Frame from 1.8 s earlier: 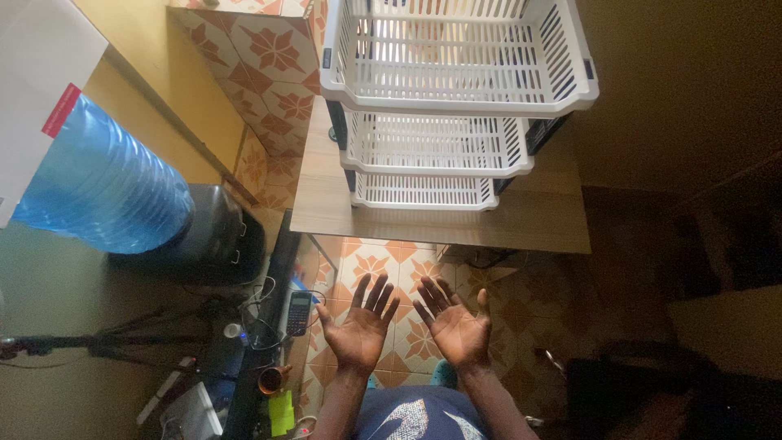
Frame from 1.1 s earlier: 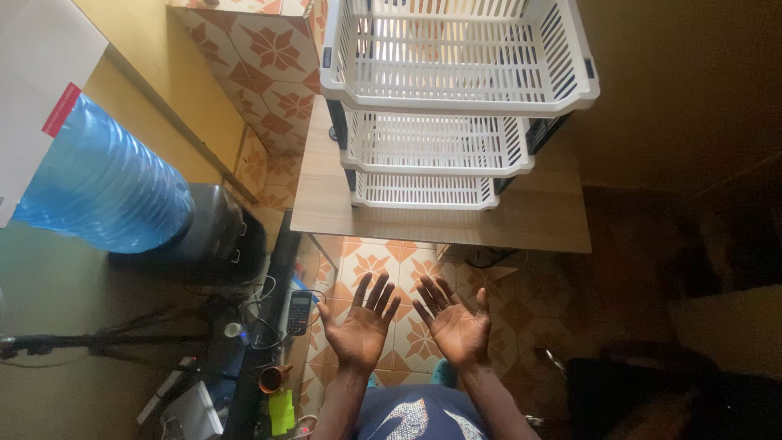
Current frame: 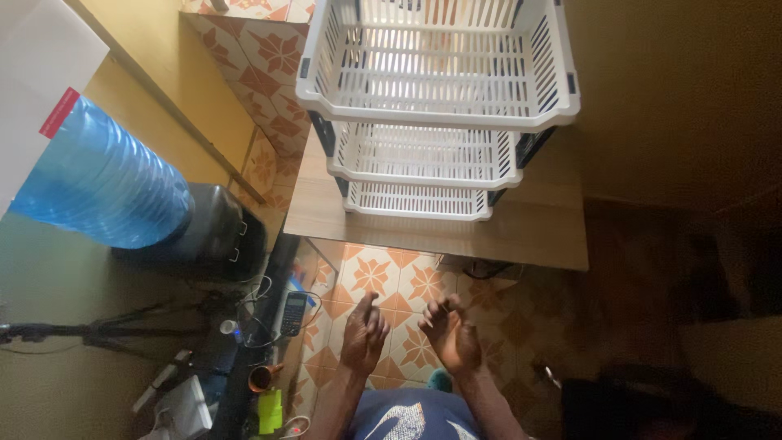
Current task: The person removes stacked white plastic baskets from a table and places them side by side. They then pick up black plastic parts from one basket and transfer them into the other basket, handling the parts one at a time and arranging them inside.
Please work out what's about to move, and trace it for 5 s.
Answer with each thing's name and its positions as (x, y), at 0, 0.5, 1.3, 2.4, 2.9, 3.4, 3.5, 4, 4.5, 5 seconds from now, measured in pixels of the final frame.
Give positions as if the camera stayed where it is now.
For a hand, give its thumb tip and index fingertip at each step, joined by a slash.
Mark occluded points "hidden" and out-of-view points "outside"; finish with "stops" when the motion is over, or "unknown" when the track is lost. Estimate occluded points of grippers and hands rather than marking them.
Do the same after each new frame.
white slotted plastic basket: (437, 64) (437, 64) (437, 64) (536, 94) (575, 68) (588, 46) (592, 50) outside (350, 23) (329, 129)
white slotted plastic basket: (424, 149) (424, 149) (448, 148) hidden (514, 190) (524, 141) stops
white slotted plastic basket: (417, 198) (417, 198) (438, 194) hidden (491, 230) (502, 186) stops
left hand: (365, 299)/(378, 299) (426, 296)/(416, 314) (383, 144)/(351, 127) (412, 178)/(410, 175) (460, 133)/(438, 114) (508, 109)/(494, 64) (504, 98)/(493, 75) (495, 79)/(497, 72) (368, 116)/(355, 121) (356, 182)/(352, 180)
right hand: (455, 300)/(445, 304) (462, 296)/(475, 319) (536, 144)/(570, 145) (602, 189)/(612, 189) (633, 202)/(645, 201) (658, 198)/(677, 200) (658, 193)/(677, 196) (678, 168)/(705, 175) (521, 122)/(543, 107) (368, 166)/(388, 152)

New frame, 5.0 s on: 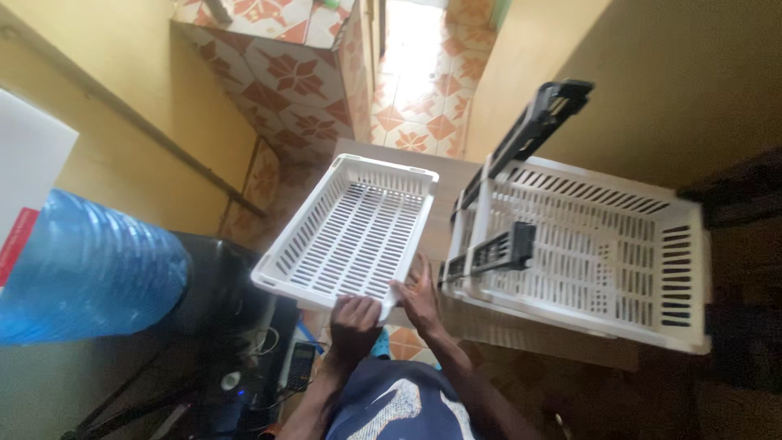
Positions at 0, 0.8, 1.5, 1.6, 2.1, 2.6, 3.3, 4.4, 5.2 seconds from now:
narrow black plastic support: (503, 249) (503, 249) (503, 249) (503, 249) (491, 245) (426, 213) (376, 245) (345, 234) (345, 234)
black plastic corner support: (538, 127) (538, 127) (538, 127) (538, 127) (538, 127) (538, 127) (538, 127) (505, 149) (543, 113)
left hand: (382, 314)/(378, 311) (385, 322)/(388, 319) (469, 305)/(454, 246) (493, 293)/(477, 234) (506, 265)/(489, 236) (419, 217)/(455, 233) (361, 227)/(382, 239) (493, 176)/(499, 144) (520, 127)/(530, 133)
right hand: (394, 280)/(418, 254) (407, 288)/(422, 266) (465, 302)/(489, 240) (462, 302)/(486, 222) (470, 287)/(476, 224) (462, 249)/(479, 206) (458, 249)/(475, 201) (469, 207)/(527, 165) (466, 208)/(521, 169)

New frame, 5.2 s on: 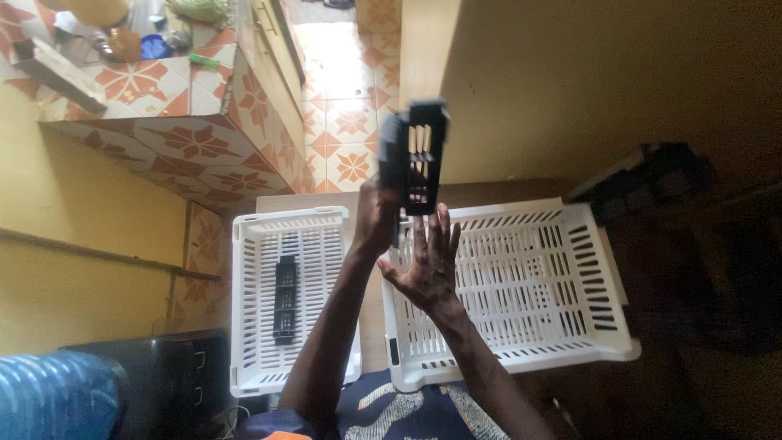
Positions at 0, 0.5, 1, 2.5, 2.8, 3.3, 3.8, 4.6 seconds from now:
black plastic corner support: (413, 161) (322, 273) (318, 314) (324, 311) stops
narrow black plastic support: (684, 324) (684, 324) (684, 324) (684, 324) (686, 341) (672, 347) (665, 341) (452, 317)
left hand: (385, 196)/(409, 181) (268, 255)/(338, 237) (298, 293)/(301, 295) (627, 375)/(648, 321) (647, 367)/(651, 308) (646, 361)/(648, 308) (641, 360)/(644, 303) (443, 290)/(461, 286)
right hand: (378, 266)/(419, 211) (375, 266)/(416, 211) (375, 263)/(412, 210) (658, 355)/(665, 362) (650, 332)/(652, 326) (651, 316)/(640, 329) (652, 317)/(640, 326) (449, 321)/(442, 301)

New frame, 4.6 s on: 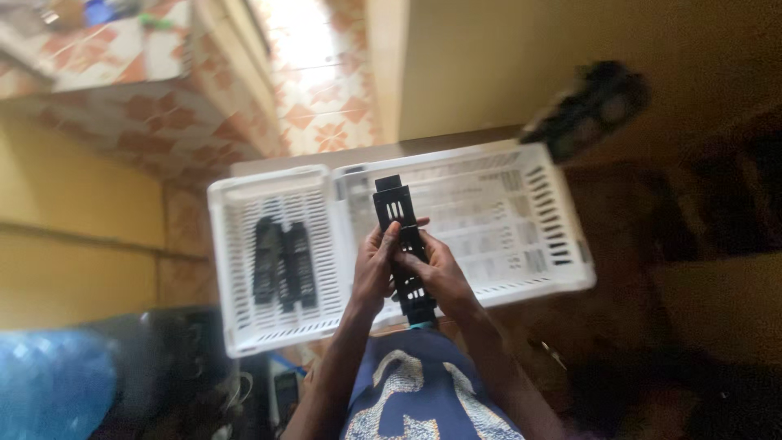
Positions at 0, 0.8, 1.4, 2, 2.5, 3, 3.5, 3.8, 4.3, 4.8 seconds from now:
narrow black plastic support: (404, 251) (255, 267) (278, 262) stops
black plastic corner support: (589, 110) (589, 110) (589, 110) (565, 110) (572, 119) (568, 129) (586, 117) (641, 144) (509, 156) (341, 223)
left hand: (392, 224)/(411, 220) (248, 267)/(229, 251) (461, 183)/(460, 163) (518, 155)/(517, 140) (522, 156)/(521, 140) (520, 159)/(521, 141) (519, 163)/(521, 143) (516, 164)/(516, 147) (471, 132)/(480, 132) (316, 201)/(327, 186)
right hand: (399, 252)/(394, 237) (346, 264)/(350, 256) (582, 156)/(593, 146) (559, 122)/(566, 113) (570, 117)/(583, 117) (567, 124)/(581, 127) (584, 110)/(576, 138) (638, 118)/(623, 109) (511, 151)/(506, 145) (350, 207)/(341, 201)

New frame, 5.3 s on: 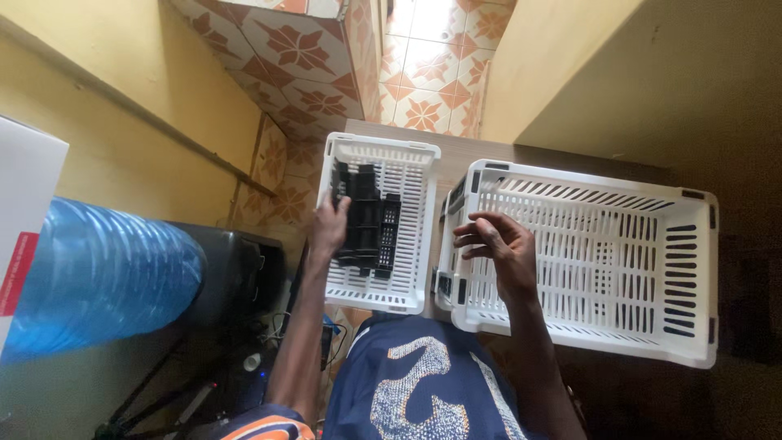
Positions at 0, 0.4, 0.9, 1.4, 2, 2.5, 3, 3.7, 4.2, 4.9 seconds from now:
white slotted plastic basket: (584, 259) (584, 259) (584, 259) (576, 270) (534, 247) (365, 208) (288, 226) (362, 223) (374, 229) (374, 223)
black plastic corner support: (356, 218) (368, 226) (373, 230) (373, 230) (373, 230) (373, 230) (373, 230) hidden hidden hidden
left hand: (348, 197)/(335, 193) (395, 220)/(380, 194) (477, 263)/(462, 223) (489, 278)/(465, 242) (406, 261)/(406, 238) (299, 321)/(313, 291) (288, 308)/(300, 292) (346, 301)/(351, 288) (363, 304)/(365, 304) (400, 293)/(395, 304)
right hand: (481, 224)/(471, 218) (501, 239)/(492, 232) (661, 284)/(661, 282) (689, 294)/(703, 287) (680, 244)/(677, 222) (494, 184)/(545, 138) (381, 266)/(384, 234) (436, 235)/(418, 229) (410, 260)/(443, 229) (413, 317)/(403, 295)

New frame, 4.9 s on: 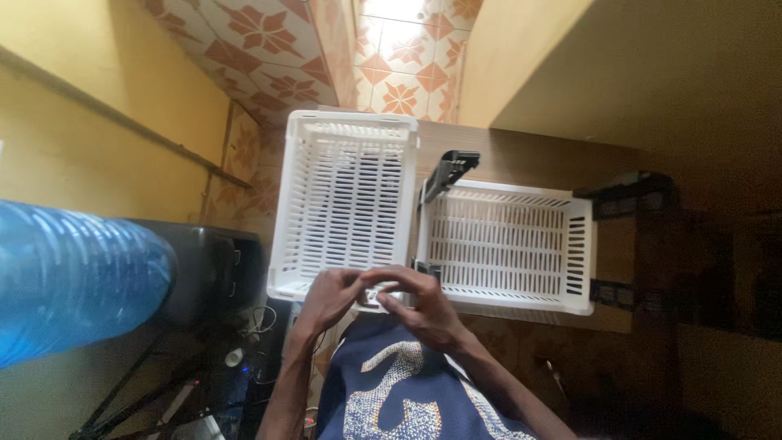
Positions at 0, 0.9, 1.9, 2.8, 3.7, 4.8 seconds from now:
black plastic corner support: (447, 174) (445, 169) (454, 163) (445, 136) (327, 203) (323, 206)
left hand: (372, 277)/(369, 288) (464, 182)/(453, 156) (469, 163)/(454, 159) (435, 114)/(443, 117) (314, 156)/(304, 159) (417, 297)/(423, 262)
right hand: (381, 299)/(371, 278) (421, 232)/(461, 181) (418, 236)/(462, 183) (417, 230)/(460, 183) (416, 229)/(456, 180) (416, 303)/(421, 245)

